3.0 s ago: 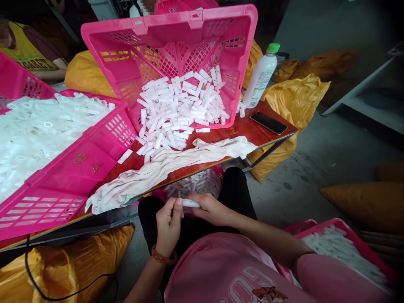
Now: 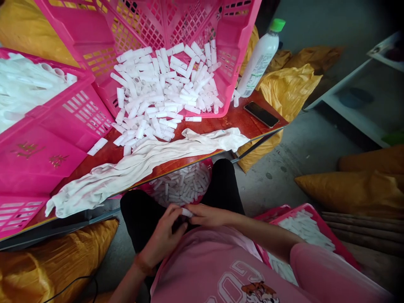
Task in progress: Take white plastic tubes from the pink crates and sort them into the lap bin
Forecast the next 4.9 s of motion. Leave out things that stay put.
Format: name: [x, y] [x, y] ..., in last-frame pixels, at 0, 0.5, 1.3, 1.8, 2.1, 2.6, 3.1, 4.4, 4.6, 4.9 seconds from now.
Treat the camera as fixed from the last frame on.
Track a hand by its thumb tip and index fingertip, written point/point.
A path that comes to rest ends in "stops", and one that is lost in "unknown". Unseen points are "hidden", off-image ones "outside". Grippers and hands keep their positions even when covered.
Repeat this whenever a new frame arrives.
white plastic tube: hidden hidden [200, 145] [166, 189] [166, 192] [162, 192] [169, 191] [179, 218] [179, 218] [179, 229]
translucent white plastic tube: hidden hidden hidden [121, 188] [152, 195] hidden hidden hidden hidden hidden
left hand: [184, 220]/[187, 214] [163, 208]/[166, 203] outside [129, 188]/[126, 183] [151, 193]/[153, 195] [149, 195]/[153, 202] [160, 190]/[161, 205] [172, 217]/[170, 225] [170, 219]/[173, 223] [172, 225]/[171, 231]
right hand: [191, 219]/[186, 218] [196, 174]/[195, 175] [201, 149]/[198, 142] [159, 198]/[161, 197] [164, 199]/[161, 198] [161, 198]/[157, 195] [168, 196]/[167, 194] [178, 216]/[179, 217] [178, 210]/[172, 216] [178, 224]/[179, 224]

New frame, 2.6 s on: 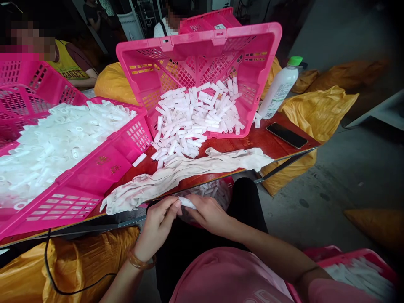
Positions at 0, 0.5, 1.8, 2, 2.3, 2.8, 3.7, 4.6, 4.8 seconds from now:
white plastic tube: [188, 203] [194, 204] [201, 232] [201, 232] [200, 244] [196, 229] hidden hidden hidden
left hand: [179, 204]/[181, 211] [187, 201]/[187, 215] [195, 229]/[193, 237] [193, 231]/[195, 236] [194, 237]/[193, 244] [192, 240]/[194, 233] [32, 158]/[41, 160] [175, 207]/[177, 198] [183, 205]/[184, 200]
right hand: [187, 209]/[183, 206] [192, 208]/[191, 206] [200, 230]/[200, 232] [200, 224]/[194, 229] [200, 238]/[201, 238] [200, 232]/[195, 233] [178, 157]/[183, 156] [189, 206]/[186, 205] [192, 208]/[188, 203]

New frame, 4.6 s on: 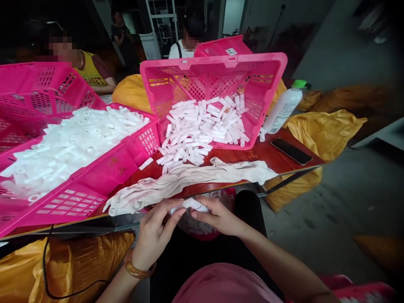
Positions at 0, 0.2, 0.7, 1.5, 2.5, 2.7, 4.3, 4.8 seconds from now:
white plastic tube: [199, 206] [195, 211] [189, 207] [200, 221] hidden hidden hidden hidden
white plastic tube: hidden hidden hidden hidden [148, 180] [191, 203] [211, 217] hidden
left hand: [180, 212]/[182, 203] [188, 211]/[189, 206] [182, 206]/[180, 220] [176, 227]/[177, 221] [58, 171]/[42, 177] unknown
right hand: [193, 213]/[190, 211] [196, 215]/[191, 210] [197, 210]/[191, 202] [205, 232]/[201, 224] [152, 187]/[147, 183] [189, 210]/[188, 212] [215, 229]/[210, 222] [197, 159]/[196, 158]

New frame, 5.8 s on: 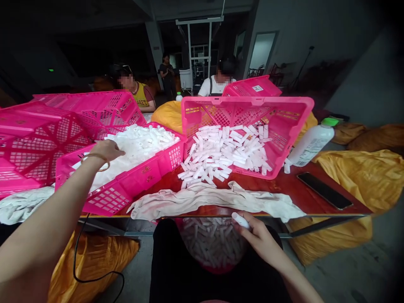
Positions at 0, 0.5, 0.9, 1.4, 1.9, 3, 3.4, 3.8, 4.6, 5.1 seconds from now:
white plastic tube: [241, 221] [219, 230] [214, 236] [214, 238] [209, 227] [217, 247] hidden hidden hidden hidden
white plastic tube: hidden hidden hidden hidden hidden hidden hidden hidden [216, 220] [215, 231]
translucent white plastic tube: hidden hidden hidden hidden hidden hidden hidden hidden [198, 210] [203, 223]
left hand: [126, 153]/[118, 153] [207, 226]/[207, 222] [206, 229]/[212, 221] [206, 228]/[210, 213] [205, 224]/[202, 237] [214, 247]/[216, 245] [189, 230]/[194, 225] [132, 147]/[126, 149] [191, 212]/[191, 203] [202, 225]/[201, 221]
right hand: [236, 224]/[234, 225] [214, 237]/[210, 236] [214, 244]/[209, 238] [213, 244]/[208, 242] [216, 234]/[210, 226] [220, 251]/[216, 248] [220, 208]/[217, 207] [222, 184]/[221, 182] [211, 225]/[207, 223] [209, 239]/[205, 234]

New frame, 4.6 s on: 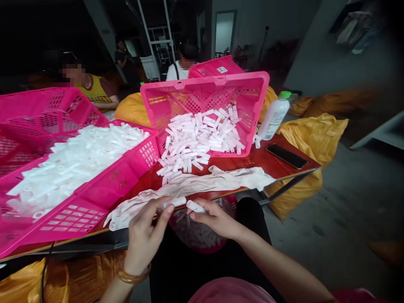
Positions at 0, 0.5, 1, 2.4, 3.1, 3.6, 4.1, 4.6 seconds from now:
white plastic tube: [196, 207] [196, 218] [201, 229] hidden hidden hidden hidden hidden
translucent white plastic tube: [175, 203] [184, 214] hidden hidden hidden hidden hidden hidden
white plastic tube: hidden hidden hidden [208, 167] [203, 211] [194, 216] [195, 225] [198, 219]
translucent white plastic tube: hidden hidden hidden hidden [188, 209] [180, 219] hidden hidden
left hand: [167, 208]/[167, 198] [182, 216]/[181, 213] [189, 226]/[190, 241] [105, 141]/[100, 141] [188, 211]/[191, 205] [185, 220]/[188, 213] [184, 221]/[186, 229] [193, 215]/[192, 232]
right hand: [190, 214]/[188, 213] [191, 228]/[187, 224] [196, 236]/[194, 235] [210, 168]/[212, 167] [198, 217]/[196, 218] [195, 220]/[190, 218] [192, 233]/[189, 230] [201, 223]/[197, 220]

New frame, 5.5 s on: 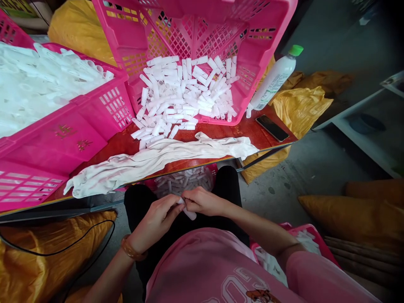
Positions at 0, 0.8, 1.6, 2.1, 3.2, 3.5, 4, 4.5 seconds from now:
white plastic tube: hidden hidden [184, 165] [177, 189] [186, 195] hidden hidden hidden
left hand: [182, 205]/[182, 210] [63, 150]/[72, 145] [95, 157]/[102, 144] [168, 189]/[172, 183] [186, 202]/[187, 196] [107, 178]/[113, 167] [14, 106]/[3, 105] [85, 170]/[90, 154]
right hand: [184, 205]/[185, 207] [178, 140]/[170, 138] [185, 172]/[181, 170] [179, 192]/[173, 188] [188, 196]/[185, 193] [187, 178]/[180, 173] [193, 133]/[188, 128] [180, 184]/[178, 182]

